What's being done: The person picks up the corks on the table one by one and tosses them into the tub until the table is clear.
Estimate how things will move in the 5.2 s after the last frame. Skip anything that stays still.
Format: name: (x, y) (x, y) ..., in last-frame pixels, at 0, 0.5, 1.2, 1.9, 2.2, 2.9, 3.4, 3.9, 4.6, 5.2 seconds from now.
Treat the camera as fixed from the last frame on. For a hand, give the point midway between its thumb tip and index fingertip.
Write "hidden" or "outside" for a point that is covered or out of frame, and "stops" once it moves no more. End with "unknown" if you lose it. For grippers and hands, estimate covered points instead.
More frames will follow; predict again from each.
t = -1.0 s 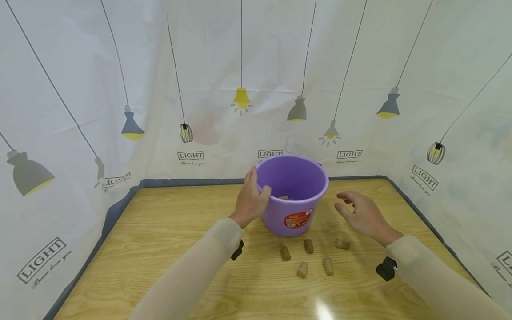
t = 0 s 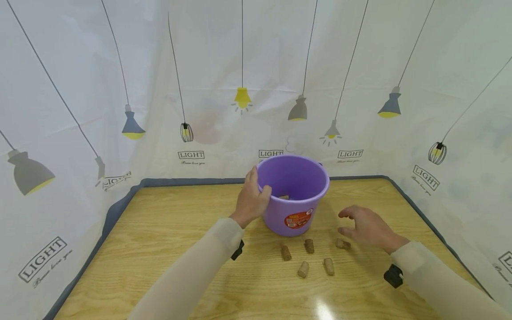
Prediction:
tan cork: (343, 244) (343, 244) (341, 243) (342, 239) (342, 232) (341, 213) (338, 200) (335, 189) (323, 176) (313, 174)
right hand: (336, 220) (336, 233) (339, 242) (336, 236) (336, 230) (337, 214) (334, 200) (332, 189) (319, 178) (311, 177)

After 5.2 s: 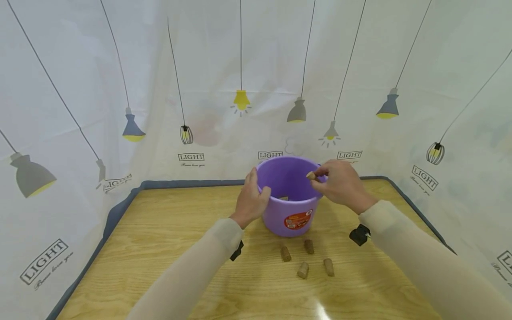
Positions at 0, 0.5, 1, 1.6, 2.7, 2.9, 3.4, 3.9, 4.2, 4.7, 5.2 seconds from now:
right hand: (310, 178) (302, 184) (304, 181) (306, 181) (320, 186) (322, 188) (326, 196) (327, 207) (327, 213) (325, 224) (324, 240)

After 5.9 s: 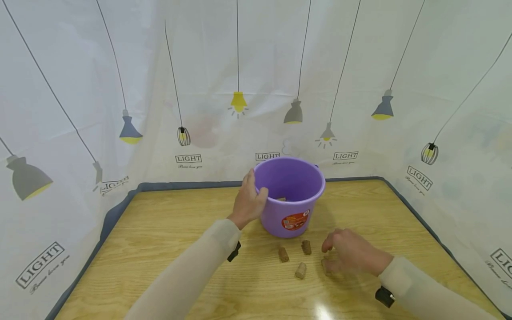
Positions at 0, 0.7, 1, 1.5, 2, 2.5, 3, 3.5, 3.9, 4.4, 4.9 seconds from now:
light tan cork: (326, 268) (326, 265) (325, 263) (323, 247) (322, 228) (322, 212) (321, 196) (315, 186) (312, 179) (305, 175) (303, 179)
right hand: (321, 253) (323, 261) (323, 258) (320, 245) (317, 228) (319, 212) (317, 197) (312, 187) (306, 181) (301, 178) (297, 181)

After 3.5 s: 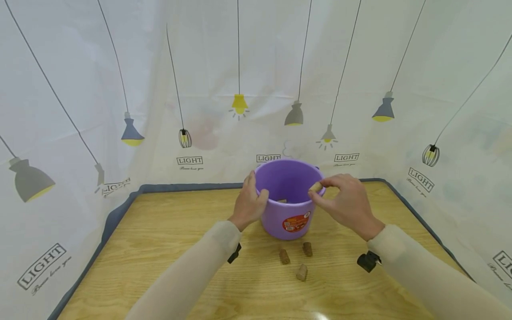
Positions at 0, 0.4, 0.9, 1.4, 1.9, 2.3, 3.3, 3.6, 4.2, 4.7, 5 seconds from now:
light tan cork: (316, 188) (312, 180) (306, 176) (303, 180) hidden hidden hidden hidden hidden hidden hidden
right hand: (313, 189) (307, 183) (302, 179) (298, 183) (298, 182) (299, 180) (303, 182) (305, 183) (307, 188) (310, 196) (312, 201)

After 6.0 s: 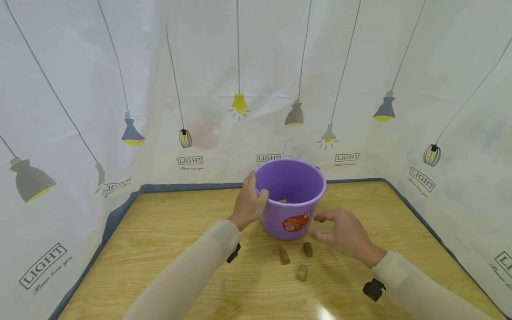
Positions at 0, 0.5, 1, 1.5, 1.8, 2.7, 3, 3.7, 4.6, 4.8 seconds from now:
dark brown cork: (308, 249) (308, 249) (308, 249) (308, 249) (307, 248) (308, 246) (308, 243) (310, 236) (312, 220) (312, 215)
right hand: (310, 223) (310, 231) (308, 235) (307, 242) (307, 244) (308, 244) (308, 244) (308, 238) (309, 223) (309, 218)

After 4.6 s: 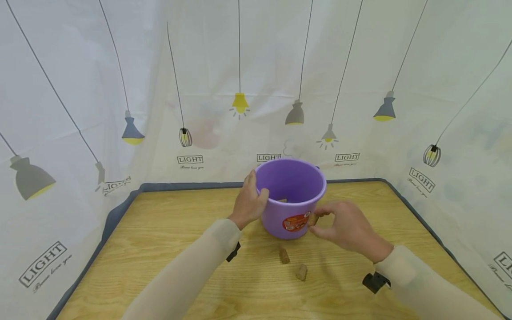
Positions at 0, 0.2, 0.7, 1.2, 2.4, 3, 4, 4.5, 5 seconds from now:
dark brown cork: (312, 220) (312, 215) (311, 201) (309, 190) hidden hidden hidden hidden hidden
right hand: (309, 223) (309, 218) (308, 204) (304, 194) (301, 183) (302, 183) (305, 192) (306, 201) (306, 215)

